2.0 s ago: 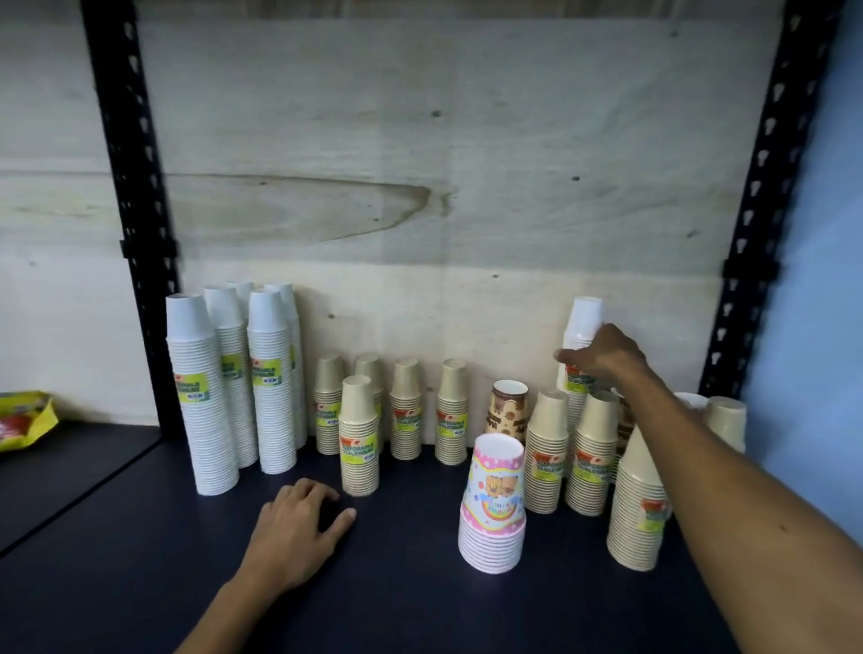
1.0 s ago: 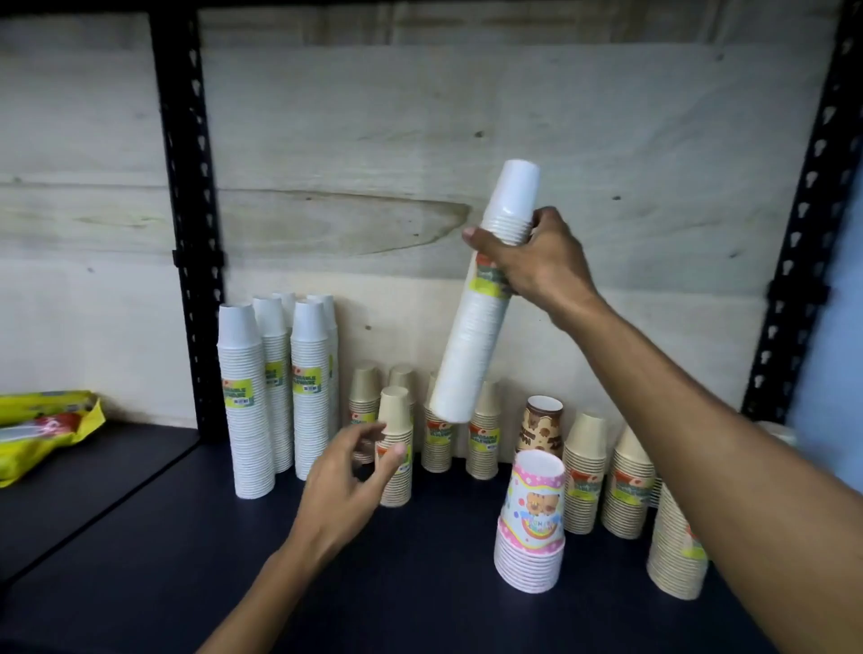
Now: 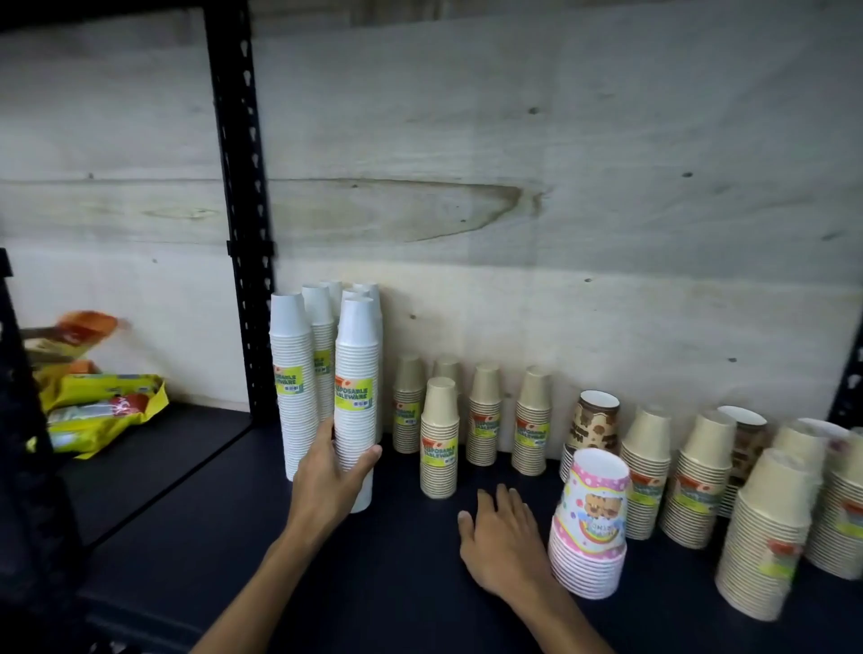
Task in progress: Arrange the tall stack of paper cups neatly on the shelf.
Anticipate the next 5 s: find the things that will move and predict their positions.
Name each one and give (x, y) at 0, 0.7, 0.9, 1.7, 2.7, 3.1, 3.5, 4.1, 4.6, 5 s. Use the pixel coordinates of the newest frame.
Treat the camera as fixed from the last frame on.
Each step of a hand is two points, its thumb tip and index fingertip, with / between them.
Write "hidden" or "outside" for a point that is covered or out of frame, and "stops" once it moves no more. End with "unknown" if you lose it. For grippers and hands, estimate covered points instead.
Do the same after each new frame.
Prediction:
tall white cup stack: (355, 402) (346, 400) (339, 398) (335, 395) (341, 384) stops
short beige cup stack: (449, 375) (449, 375) (449, 375) (449, 375) (449, 375) (449, 375) (449, 375) (449, 375) (454, 387) (462, 410)
left hand: (381, 446)/(353, 414) (365, 476)/(336, 444) (358, 472)/(326, 439) (354, 472)/(320, 444) (433, 334)/(426, 320) (424, 364)/(415, 352) (431, 360)/(434, 350) (428, 372)/(434, 361) (463, 365)/(445, 357) (472, 367)/(455, 360)
right hand: (465, 509)/(484, 485) (462, 510)/(481, 482) (463, 510)/(482, 482) (463, 510)/(481, 481) (527, 373)/(538, 353) (533, 383)/(537, 366) (517, 382)/(522, 364) (483, 385)/(489, 366) (486, 378)/(492, 366) (491, 381)/(498, 365)

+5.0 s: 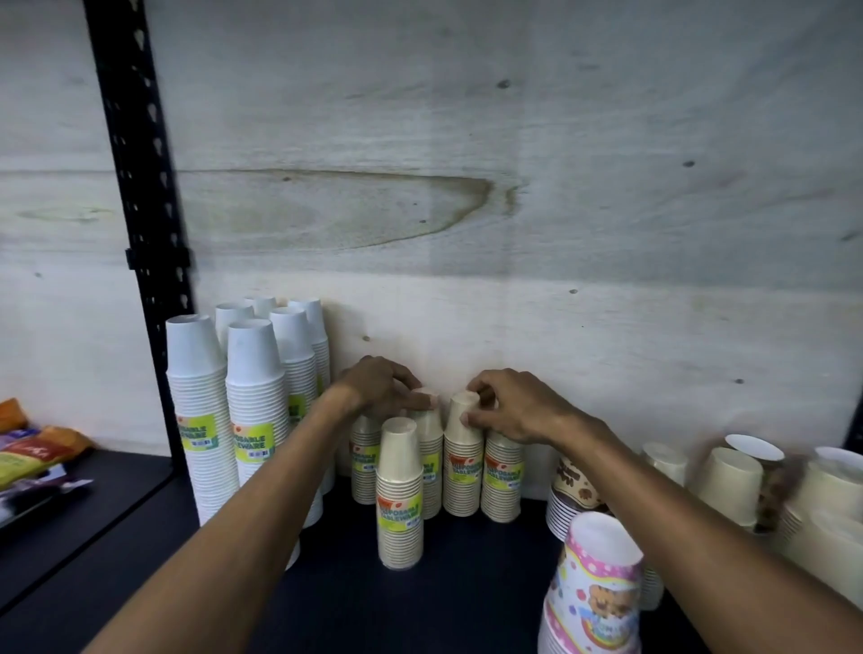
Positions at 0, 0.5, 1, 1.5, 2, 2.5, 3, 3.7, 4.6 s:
short beige cup stack: (365, 452) (364, 450) (355, 426) (393, 358) (448, 362) (452, 402) (455, 491) (461, 482) (461, 482)
short beige cup stack: (429, 453) (427, 401) stops
short beige cup stack: (462, 453) (467, 401) stops
short beige cup stack: (502, 464) (503, 459) (510, 403) stops
short beige cup stack: (399, 492) (399, 492) (399, 492) (399, 492) (399, 492) (399, 492) (399, 492) (399, 492) (412, 481)
short beige cup stack: (657, 519) (657, 519) (657, 519) (657, 519) (665, 545) (663, 538) (570, 511) (528, 500) (505, 492)
left hand: (439, 401)/(419, 390) (380, 390)/(391, 378) (356, 368)/(372, 350) (390, 281)/(410, 251) (444, 288)/(468, 260) (452, 329)/(467, 300) (466, 428)/(476, 394) (467, 453)/(446, 378) (428, 545)/(408, 482)
right hand: (463, 417)/(470, 395) (497, 419)/(491, 382) (498, 401)/(509, 363) (608, 416)/(620, 387) (646, 474)/(635, 439) (649, 464)/(635, 431) (561, 442)/(556, 412) (524, 476)/(527, 425) (502, 487)/(508, 468)

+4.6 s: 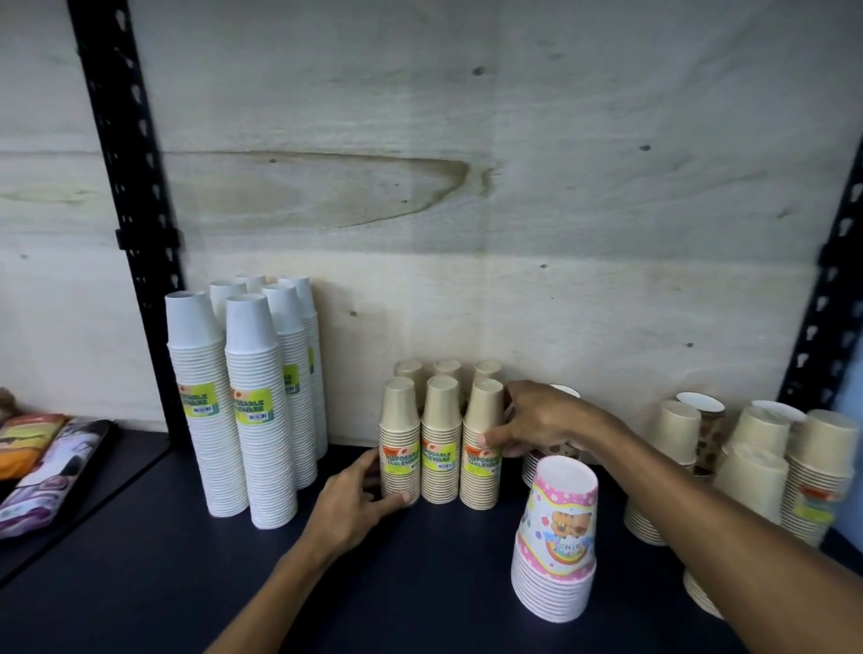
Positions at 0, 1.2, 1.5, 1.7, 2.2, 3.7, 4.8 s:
short beige cup stack: (399, 442) (405, 436) (404, 436) (403, 437) (401, 436) (408, 402) (408, 402)
short beige cup stack: (481, 444) (487, 442) (486, 442) (484, 442) (483, 441) (485, 392) (485, 392)
short beige cup stack: (661, 473) (661, 473) (661, 473) (661, 473) (661, 473) (661, 473) (457, 269)
short beige cup stack: (735, 526) (735, 526) (735, 526) (735, 526) (735, 526) (737, 538) (564, 318)
left hand: (415, 496)/(396, 444) (415, 487)/(407, 431) (418, 487)/(408, 433) (416, 487)/(404, 429) (407, 486)/(392, 431) (685, 431)/(677, 377) (448, 210)/(442, 174)
right hand: (479, 442)/(485, 426) (493, 445)/(489, 430) (488, 448)/(487, 431) (486, 447)/(485, 429) (485, 450)/(484, 432) (725, 472)/(717, 427) (566, 264)/(587, 234)

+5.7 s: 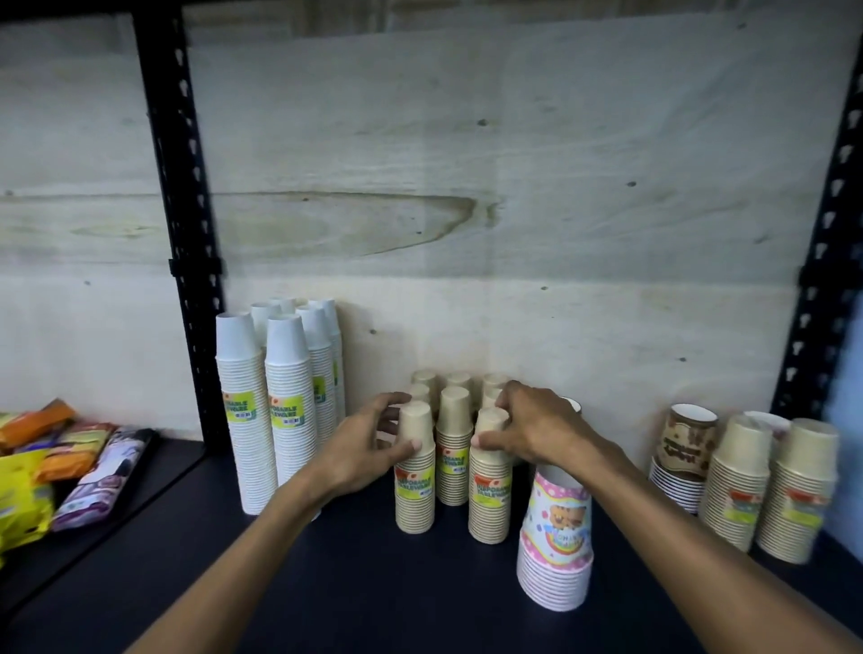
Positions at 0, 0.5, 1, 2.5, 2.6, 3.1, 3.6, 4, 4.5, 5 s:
short beige cup stack: (735, 484) (735, 484) (735, 484) (745, 487) (744, 488) (735, 386) (526, 302) (393, 401) (401, 505) (406, 502)
short beige cup stack: (797, 491) (797, 491) (797, 491) (817, 493) (817, 493) (847, 419) (646, 309) (480, 398) (456, 471) (452, 485)
left hand: (421, 444)/(409, 396) (434, 522)/(409, 472) (427, 524)/(408, 481) (776, 452)/(755, 417) (776, 454)/(753, 417) (750, 343)/(721, 307) (536, 247)/(517, 213) (397, 353)/(379, 308) (411, 476)/(398, 433) (416, 470)/(405, 427)
right hand: (472, 436)/(500, 407) (482, 428)/(504, 403) (480, 427)/(501, 403) (795, 448)/(800, 425) (804, 457)/(803, 430) (821, 372)/(827, 344) (635, 247)/(647, 216) (470, 334)/(486, 306) (438, 430)/(455, 393) (430, 447)/(458, 410)

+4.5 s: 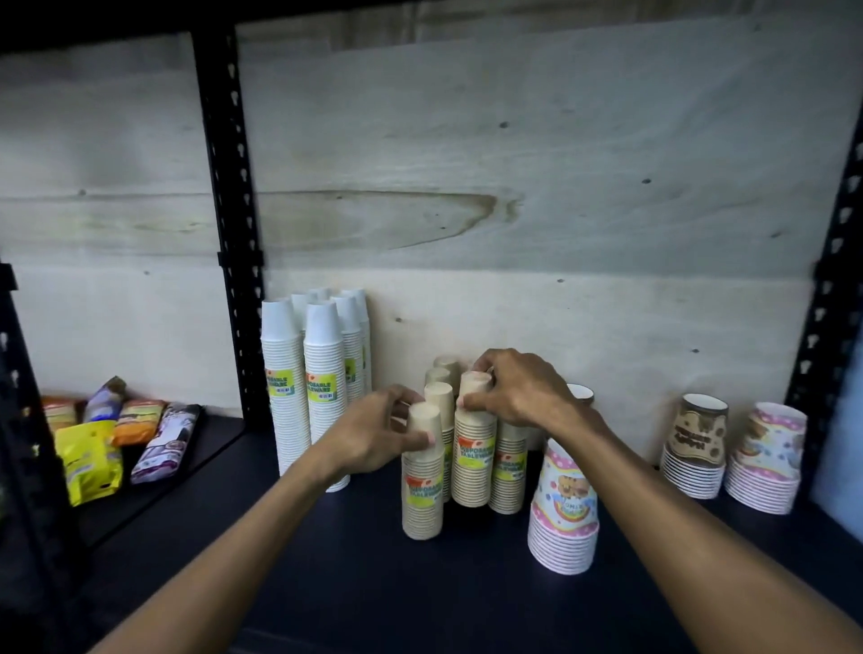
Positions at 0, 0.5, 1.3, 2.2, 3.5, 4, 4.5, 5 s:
short beige cup stack: (423, 471) (427, 469) (427, 468) (440, 467) (473, 471) (472, 472) (484, 465) (484, 465)
short beige cup stack: (473, 440) (470, 454) (470, 449) (474, 444) (476, 405) stops
pink cartoon cup stack: (564, 507) (564, 507) (564, 507) (564, 507) (564, 507) (564, 507) (564, 507) (582, 505)
left hand: (432, 443)/(422, 407) (437, 439)/(427, 403) (438, 453)/(427, 414) (449, 482)/(427, 438) (472, 517)/(453, 459) (474, 447)/(462, 413) (628, 450)/(603, 399) (611, 471)/(627, 423)
right hand: (457, 403)/(474, 373) (450, 420)/(477, 389) (452, 410)/(478, 380) (479, 380)/(490, 380) (484, 397)/(483, 397) (537, 395)/(539, 393) (683, 400)/(696, 384) (674, 448)/(722, 406)

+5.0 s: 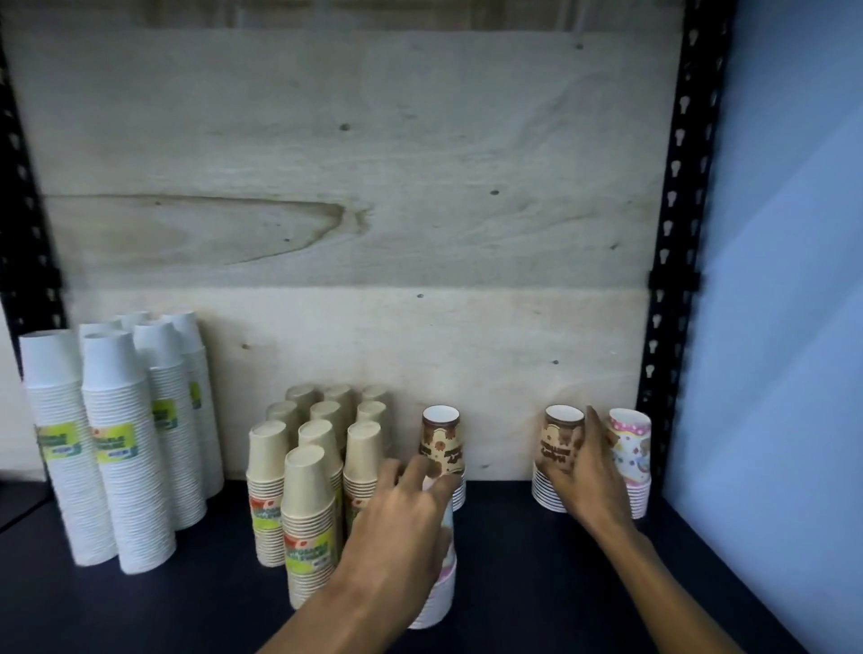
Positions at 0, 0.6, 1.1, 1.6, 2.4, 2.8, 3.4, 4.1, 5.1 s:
pink cartoon cup stack: (430, 550) (497, 499) (495, 485) (494, 457) (485, 452) (487, 452) (482, 458) stops
brown patterned cup stack: (441, 453) (441, 453) (441, 453) (441, 453) (441, 453) (441, 453) (435, 455) (442, 487) (493, 494)
brown patterned cup stack: (560, 457) (552, 464) (550, 467) (544, 459) (536, 454) stops
pink cartoon cup stack: (627, 463) (627, 463) (627, 463) (627, 463) (627, 463) (627, 463) (624, 457) (605, 486) (555, 492)
left hand: (453, 510)/(470, 452) (517, 492)/(525, 445) (519, 525)/(490, 479) (511, 509)/(504, 468) (510, 514)/(493, 467) (503, 498)/(489, 470) (462, 480)/(416, 433) (465, 517)/(409, 460) (510, 545)/(471, 469)
right hand: (539, 464)/(581, 416) (539, 490)/(562, 433) (547, 512)/(564, 465) (547, 500)/(559, 455) (542, 500)/(553, 452) (549, 483)/(560, 457) (592, 486)/(644, 464) (591, 531)/(617, 480) (560, 540)/(560, 484)

